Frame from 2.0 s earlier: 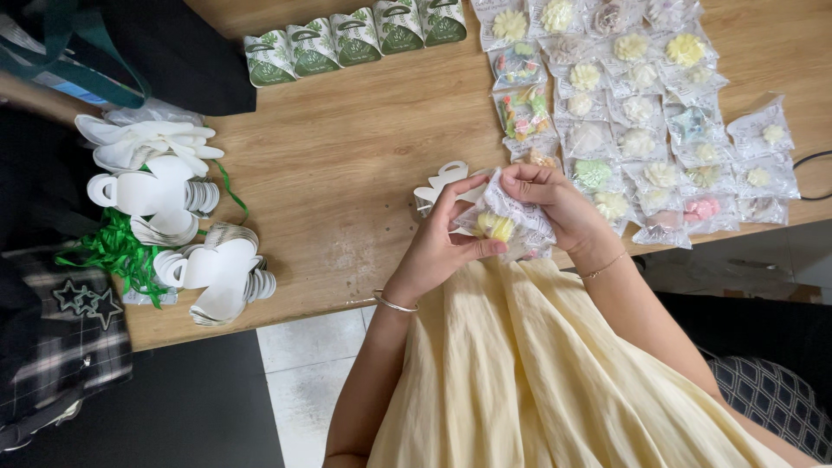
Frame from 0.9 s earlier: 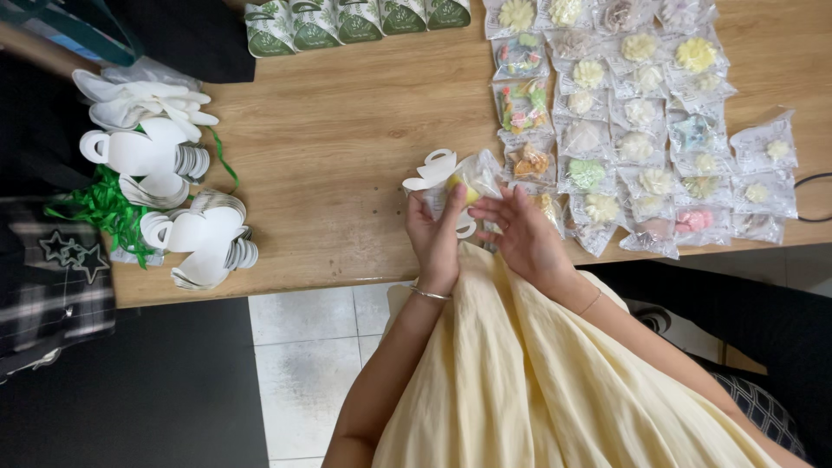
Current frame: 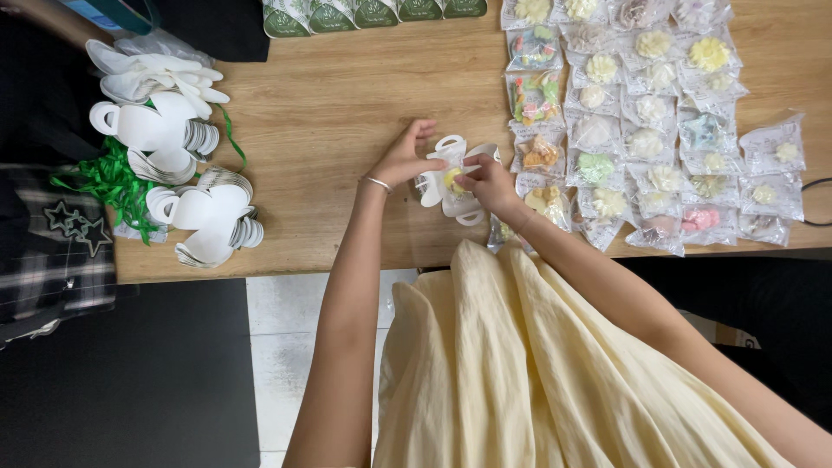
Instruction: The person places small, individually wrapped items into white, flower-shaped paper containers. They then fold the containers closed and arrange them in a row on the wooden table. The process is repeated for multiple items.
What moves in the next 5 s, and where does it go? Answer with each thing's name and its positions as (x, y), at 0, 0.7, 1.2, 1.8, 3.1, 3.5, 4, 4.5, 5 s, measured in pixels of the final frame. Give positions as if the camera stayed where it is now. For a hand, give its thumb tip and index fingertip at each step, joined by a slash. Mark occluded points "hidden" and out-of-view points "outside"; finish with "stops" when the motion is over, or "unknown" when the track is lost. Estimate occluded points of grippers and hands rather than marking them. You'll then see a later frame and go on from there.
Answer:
flower-shaped paper box, white inside and green outside: (452, 182) (454, 174) (443, 174) (451, 169) (467, 156) stops
left hand: (444, 168)/(434, 123) (454, 174)/(432, 153) (458, 177)/(416, 155) (472, 196)/(423, 164) (466, 169)/(460, 139) (469, 176)/(465, 145) (476, 169)/(474, 147) (469, 165)/(459, 160) (460, 168)/(462, 160)
right hand: (458, 178)/(466, 164) (482, 202)/(495, 184) (474, 178)/(475, 167) (455, 188)/(463, 177) (473, 161)/(472, 152) (479, 166)/(479, 154) (488, 160)/(486, 153) (489, 175)/(480, 161) (495, 167)/(494, 144)

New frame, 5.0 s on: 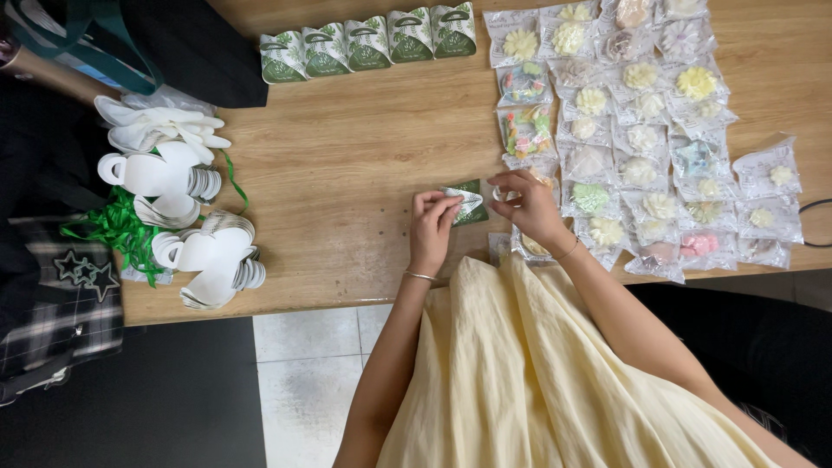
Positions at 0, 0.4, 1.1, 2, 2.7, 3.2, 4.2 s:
flower-shaped paper box, white inside and green outside: (465, 203) (465, 205) (457, 217) (413, 234) (338, 163) (276, 117) (274, 111)
flower-shaped paper box, white inside and green outside: (214, 260) (214, 260) (214, 260) (214, 260) (214, 260) (214, 260) (201, 271)
left hand: (458, 206)/(460, 198) (458, 209)/(461, 201) (453, 231)/(446, 208) (409, 247)/(404, 239) (325, 166)/(324, 166) (250, 111)/(257, 109) (236, 290)/(230, 285)
right hand: (492, 203)/(490, 182) (470, 212)/(467, 192) (465, 219)/(461, 211) (421, 248)/(413, 243) (446, 222)/(436, 214) (449, 227)/(440, 219) (406, 255)/(395, 253)

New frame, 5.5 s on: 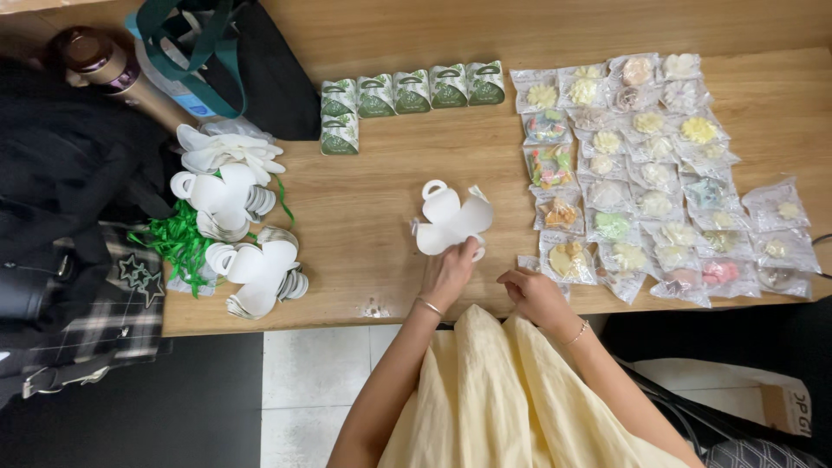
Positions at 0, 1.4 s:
left hand: (470, 254)/(473, 245) (496, 263)/(490, 262)
right hand: (510, 288)/(500, 280) (759, 162)/(781, 148)

